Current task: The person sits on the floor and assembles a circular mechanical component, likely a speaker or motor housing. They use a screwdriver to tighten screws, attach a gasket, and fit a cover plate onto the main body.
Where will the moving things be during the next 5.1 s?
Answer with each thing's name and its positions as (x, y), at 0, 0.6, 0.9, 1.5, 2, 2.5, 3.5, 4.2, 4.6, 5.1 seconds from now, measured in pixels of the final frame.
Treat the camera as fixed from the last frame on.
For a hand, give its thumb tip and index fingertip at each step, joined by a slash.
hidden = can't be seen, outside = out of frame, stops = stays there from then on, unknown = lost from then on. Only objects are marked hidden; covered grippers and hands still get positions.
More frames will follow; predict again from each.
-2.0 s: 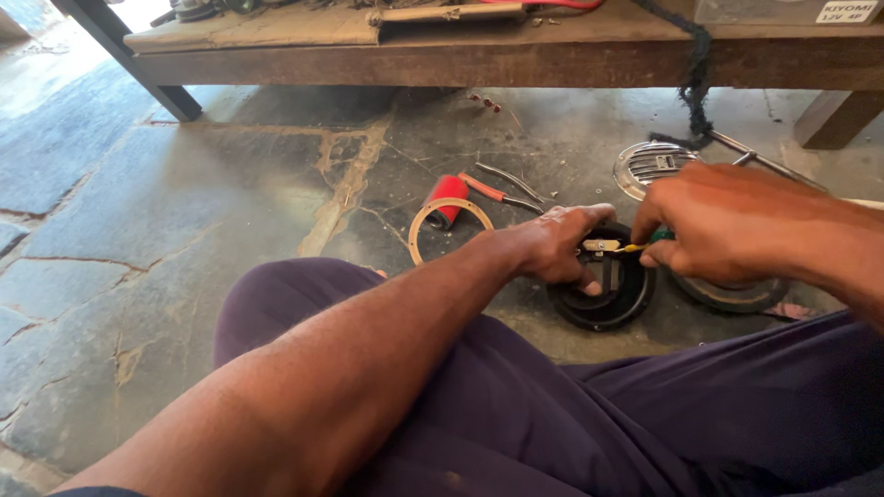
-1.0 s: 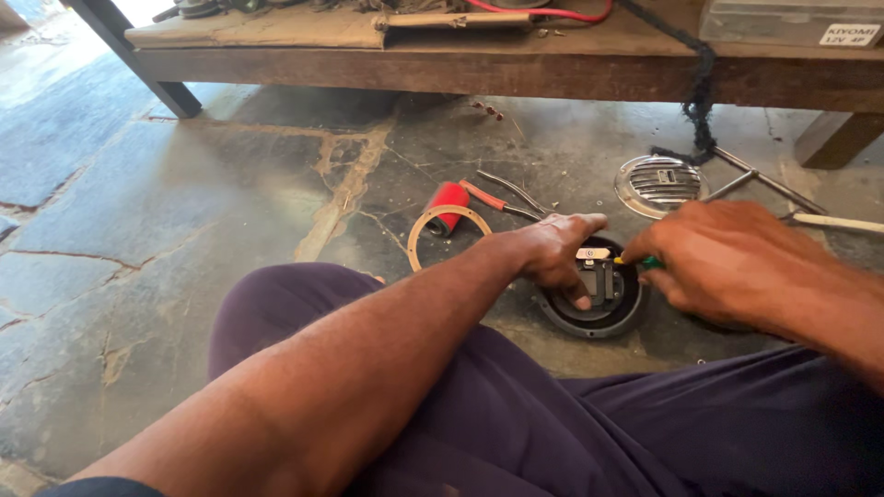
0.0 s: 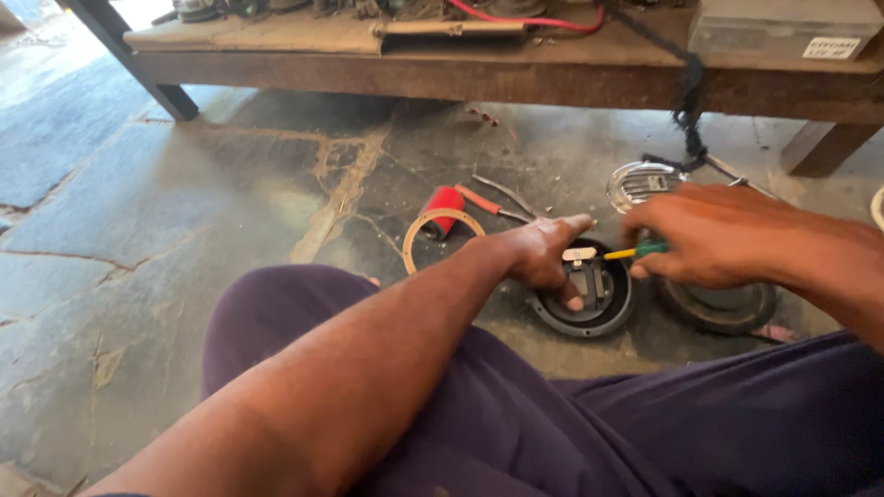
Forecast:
round black horn housing: (581, 287) (583, 278) (587, 275) (587, 270) (584, 271) (581, 272) (583, 288) (580, 289) (576, 297) (574, 296)
green and yellow screwdriver: (637, 251) (689, 308) (688, 312) (681, 322) (680, 322) (666, 334) (660, 342) stops
black round cover plate: (716, 287) (716, 287) (716, 287) (716, 287) (716, 287) (716, 287) (709, 237) (616, 211) (587, 290) (583, 290)
left hand: (574, 307)/(589, 222) (575, 225)/(572, 242) (573, 225)/(572, 242) (568, 225)/(567, 240) (563, 224)/(563, 242) (564, 222)/(565, 242) (574, 215)/(567, 243) (546, 204)/(545, 226) (557, 243)/(555, 237) (550, 252)/(557, 238)
right hand: (645, 276)/(643, 251) (678, 331)/(698, 311) (678, 334)/(697, 315) (674, 346)/(687, 325) (673, 347)/(687, 325) (669, 351)/(675, 327) (696, 255)/(718, 195) (643, 253)/(633, 187) (608, 337)/(555, 273) (576, 335)/(588, 256)

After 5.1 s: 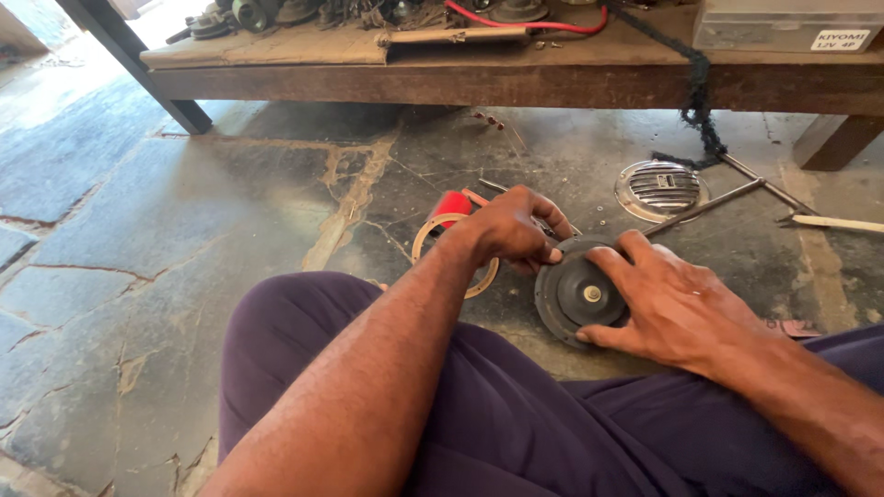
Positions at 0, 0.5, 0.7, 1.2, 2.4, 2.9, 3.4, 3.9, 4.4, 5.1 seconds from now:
black round cover plate: (590, 291) (596, 289) (593, 288) (602, 270) (593, 286) (593, 286) (596, 285) (596, 283) (592, 272) (592, 272)
left hand: (559, 253)/(565, 239) (558, 242)/(569, 237) (556, 243)/(571, 235) (553, 230)/(569, 231) (561, 253)/(574, 236) (557, 254)/(571, 235) (561, 252)/(573, 233) (561, 244)/(574, 231) (554, 241)/(567, 227) (553, 240)/(572, 227)
right hand: (587, 336)/(598, 256) (587, 326)/(614, 251) (585, 327)/(607, 254) (600, 295)/(624, 245) (614, 333)/(570, 257) (592, 327)/(601, 249) (596, 329)/(599, 243) (596, 322)/(603, 243) (581, 329)/(604, 226) (589, 342)/(624, 227)

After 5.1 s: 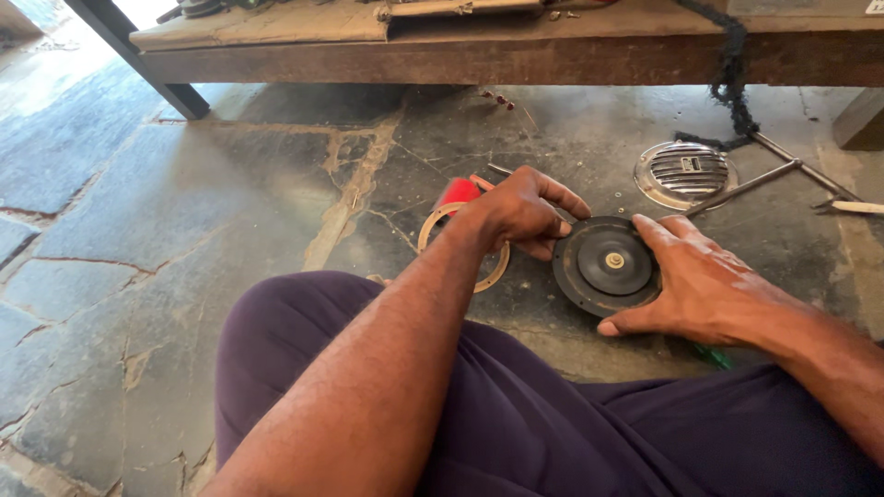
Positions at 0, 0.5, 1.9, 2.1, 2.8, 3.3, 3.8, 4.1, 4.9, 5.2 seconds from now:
green and yellow screwdriver: (710, 351) (710, 351) (710, 351) (710, 351) (694, 333) (697, 253) (667, 260) (653, 253) (650, 237) (730, 242)
black round cover plate: (609, 264) (609, 265) (636, 259) (730, 238) (766, 287) stops
left hand: (567, 228)/(586, 213) (568, 226)/(588, 214) (575, 220)/(588, 216) (582, 218)/(591, 221) (600, 215)/(589, 237) (606, 290)/(585, 241) (606, 295)/(600, 250) (600, 304)/(590, 250) (606, 302)/(602, 228) (609, 280)/(586, 255)
right hand: (604, 336)/(643, 214) (597, 335)/(643, 221) (619, 298)/(663, 232) (706, 251)/(774, 236) (685, 357)/(700, 324) (695, 264)/(697, 237) (667, 279)/(664, 245) (654, 275)/(655, 251) (656, 246)/(662, 227) (730, 252)/(739, 256)

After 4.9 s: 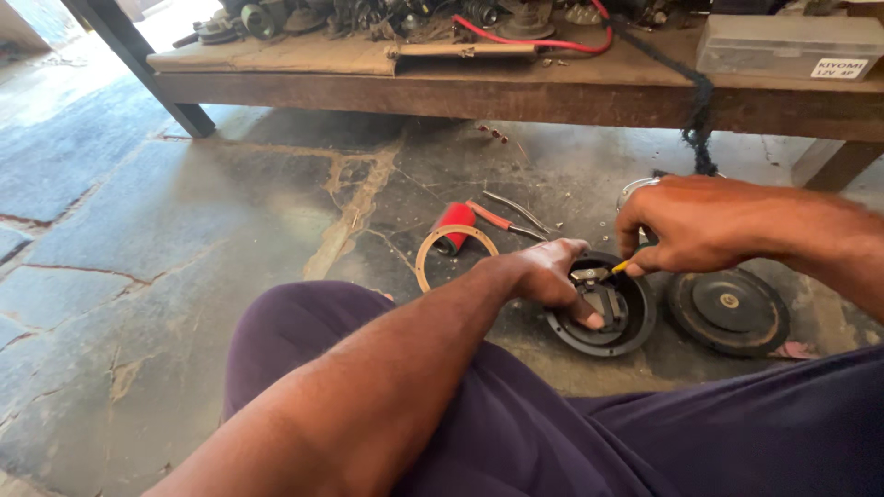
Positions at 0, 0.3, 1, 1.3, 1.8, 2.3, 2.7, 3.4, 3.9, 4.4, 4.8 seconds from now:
green and yellow screwdriver: (631, 261) (703, 272) (663, 353) stops
black round cover plate: (727, 308) (727, 308) (727, 308) (727, 308) (727, 308) (727, 308) (727, 308) (727, 308) (727, 308) (726, 308) (741, 291)
tan gasket ring: (457, 264) (457, 264) (457, 271) (473, 255) (615, 264) (590, 294) stops
left hand: (592, 326)/(588, 256) (595, 305)/(573, 281) (435, 255)/(421, 234) (473, 220)/(468, 208) (568, 257)/(559, 236) (543, 280)/(524, 281) (555, 275)/(538, 265) (542, 275)/(544, 269) (543, 252)/(537, 255) (533, 236)/(526, 243) (533, 229)/(530, 235)
right hand: (637, 273)/(643, 255) (706, 282)/(714, 286) (649, 317)/(681, 319) (642, 284)/(668, 280) (669, 195)/(623, 236) (616, 266)/(623, 247) (610, 263)/(610, 244) (604, 268)/(609, 252) (630, 248)/(643, 232) (694, 327)/(699, 265) (695, 295)/(738, 260)

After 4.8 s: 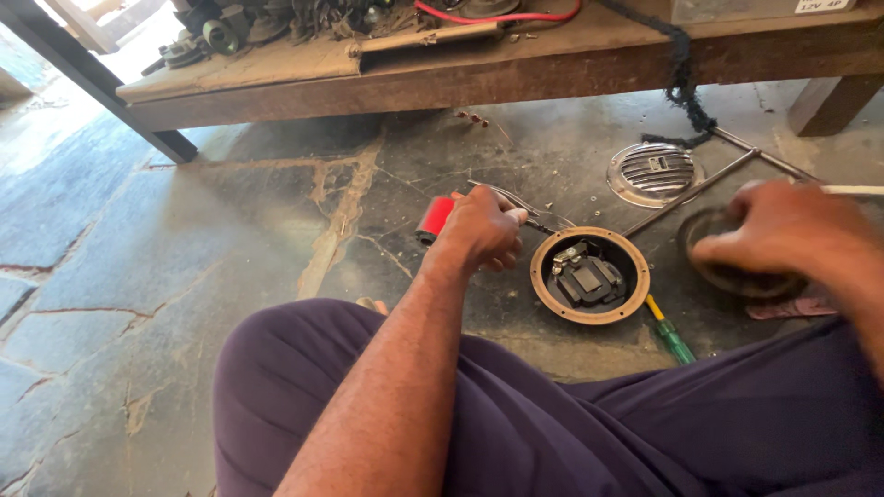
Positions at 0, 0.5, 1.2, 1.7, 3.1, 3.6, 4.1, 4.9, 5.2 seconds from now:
black round cover plate: (743, 251) (734, 107) (574, 273) (571, 282) (566, 282) (573, 275) stops
left hand: (525, 211)/(523, 218) (524, 194)/(521, 205) (532, 223)/(544, 225) (538, 234)/(551, 234) (542, 238)/(556, 232) (544, 240)/(556, 234) (538, 248)/(554, 231) (529, 256)/(548, 238) (530, 255)/(551, 239)
right hand: (700, 258)/(743, 216) (811, 81)/(724, 80) (596, 306)/(572, 244) (601, 312)/(566, 246) (598, 308)/(567, 180) (579, 337)/(585, 180) (576, 334)/(581, 194) (572, 312)/(592, 233) (585, 306)/(602, 229)

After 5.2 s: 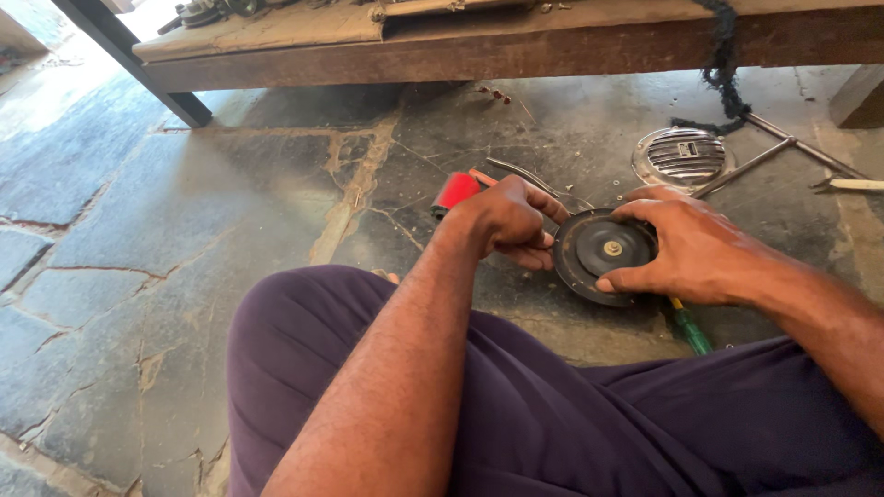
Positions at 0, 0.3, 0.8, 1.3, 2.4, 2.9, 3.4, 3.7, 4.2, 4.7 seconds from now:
right hand: (599, 293)/(621, 215) (600, 289)/(623, 219) (597, 288)/(620, 216) (597, 288)/(631, 225) (605, 278)/(635, 214) (603, 284)/(634, 224) (603, 288)/(630, 218) (599, 293)/(620, 218) (611, 328)/(616, 178) (605, 329)/(623, 183)

